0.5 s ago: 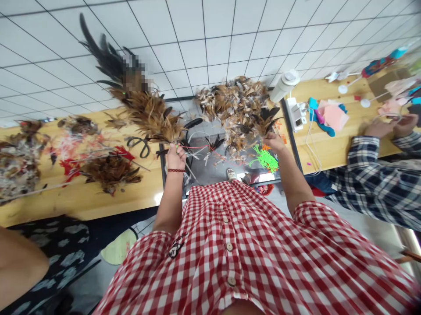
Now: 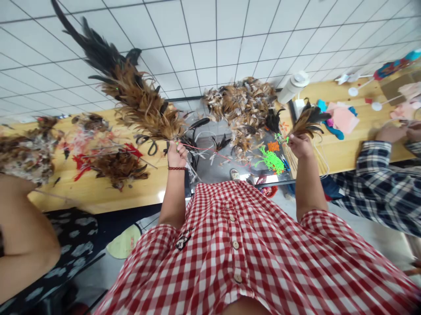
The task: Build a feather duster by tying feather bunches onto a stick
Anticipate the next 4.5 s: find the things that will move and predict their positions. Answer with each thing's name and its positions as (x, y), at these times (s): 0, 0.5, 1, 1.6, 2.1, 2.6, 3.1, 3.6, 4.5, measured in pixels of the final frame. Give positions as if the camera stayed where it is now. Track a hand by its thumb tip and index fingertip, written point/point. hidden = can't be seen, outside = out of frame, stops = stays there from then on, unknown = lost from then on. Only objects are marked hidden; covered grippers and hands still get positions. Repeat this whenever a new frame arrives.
brown and black feather duster: (132, 94) (102, 98) (115, 100) (136, 96) (159, 91) (166, 93) (184, 97) (192, 94) (213, 102)
red binding string: (203, 150) (195, 157) (203, 163) (201, 159) (199, 156) (203, 156) (208, 149) (209, 149) (202, 140)
dark and brown feather bunch: (308, 121) (270, 122) stops
small brown feather bunch: hidden hidden hidden (247, 144) (243, 144) (244, 139) (209, 133) hidden hidden
left hand: (170, 135)/(177, 143) (154, 144)/(163, 150) (159, 147)/(168, 152) (169, 143)/(176, 149) (184, 139)/(189, 147) (187, 137)/(193, 142) (198, 135)/(201, 142) (201, 133)/(203, 143) (200, 140)/(196, 143)
right hand: (287, 135)/(293, 139) (263, 134)/(263, 132) (230, 150)/(227, 143) (260, 142)/(255, 138) (244, 150)/(246, 151) (242, 143)/(243, 143) (204, 145)/(207, 142) (198, 141)/(205, 134) (206, 140)/(208, 144)

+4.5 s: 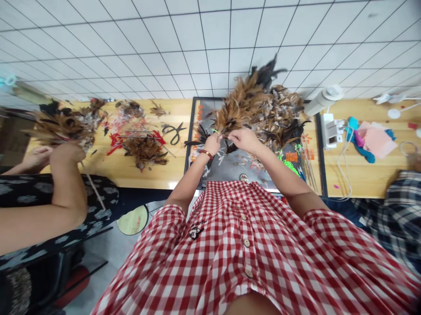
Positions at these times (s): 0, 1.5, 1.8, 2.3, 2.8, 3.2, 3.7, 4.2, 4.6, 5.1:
brown and black feather duster: (242, 103) (180, 73) (209, 82) (214, 98) (232, 102) (265, 120) (249, 134) (187, 73) (195, 67) (229, 74)
red binding string: (224, 136) (231, 143) (222, 143) (226, 147) (224, 142) (224, 132) (231, 136) (239, 139) (240, 145) (224, 139)
left hand: (222, 137)/(218, 139) (193, 117)/(193, 128) (212, 128)/(213, 137) (221, 138)/(217, 145) (220, 142)/(218, 141) (219, 139)/(217, 143) (204, 140)/(199, 143) (204, 124)/(200, 130) (209, 122)/(207, 131) (214, 127)/(213, 129)
right hand: (229, 137)/(229, 141) (268, 161)/(269, 164) (228, 150)/(229, 141) (232, 144)/(233, 150) (229, 145)/(227, 148) (230, 129)/(229, 131) (263, 134)/(263, 138) (270, 147)/(269, 149) (268, 150)/(268, 149) (231, 143)/(230, 147)

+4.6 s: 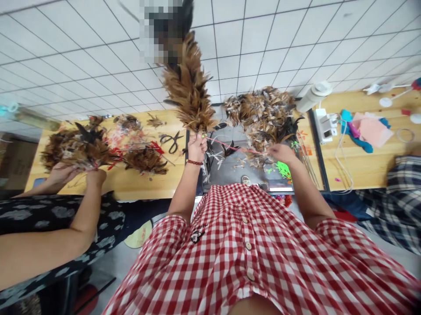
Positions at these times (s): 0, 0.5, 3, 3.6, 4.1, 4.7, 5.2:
brown and black feather duster: (185, 79) (219, 81) (257, 110) (227, 94) (266, 152) (258, 120) (259, 119)
red binding string: (237, 148) (220, 144) (215, 133) (232, 151) (218, 150) (220, 154) (215, 152)
left hand: (204, 129)/(203, 138) (209, 133)/(209, 135) (216, 139)/(214, 137) (202, 143)/(204, 148) (217, 161)/(219, 149) (220, 154)/(222, 151) (217, 153)/(217, 150)
right hand: (265, 150)/(265, 149) (228, 147)/(227, 151) (217, 106)/(212, 115) (242, 144)/(249, 150) (219, 131)/(222, 133) (224, 157)/(224, 159) (207, 132)/(204, 130)

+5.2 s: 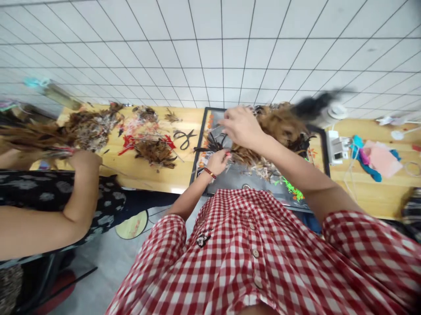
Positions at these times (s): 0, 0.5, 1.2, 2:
brown and black feather duster: (276, 129) (184, 112) (152, 125) (158, 120)
red binding string: (228, 154) (197, 156) hidden hidden
left hand: (229, 155)/(230, 153) (197, 151)/(196, 158) (178, 163)/(179, 173) (182, 156)/(181, 167)
right hand: (227, 133)/(224, 131) (237, 181)/(234, 183) (227, 164)/(223, 165) (227, 151)/(227, 149)

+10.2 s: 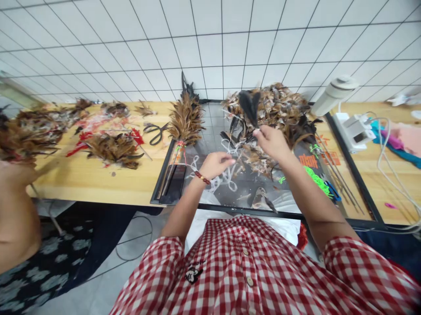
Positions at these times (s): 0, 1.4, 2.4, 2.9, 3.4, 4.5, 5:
small black feather bunch: (250, 108) (208, 134) (210, 119) (212, 113) (212, 113) (212, 113) hidden
long black feather: hidden hidden (235, 128) (234, 124) (230, 119) (221, 121) (203, 121)
slim dark feather: hidden hidden hidden hidden (244, 112) (243, 115) (211, 119)
left hand: (233, 159)/(231, 158) (214, 145)/(213, 151) unknown
right hand: (252, 132)/(253, 138) (223, 143)/(220, 146) (234, 164)/(235, 163) (233, 139)/(236, 136) (237, 137)/(237, 137) (230, 134)/(239, 139) (237, 147)/(239, 147)

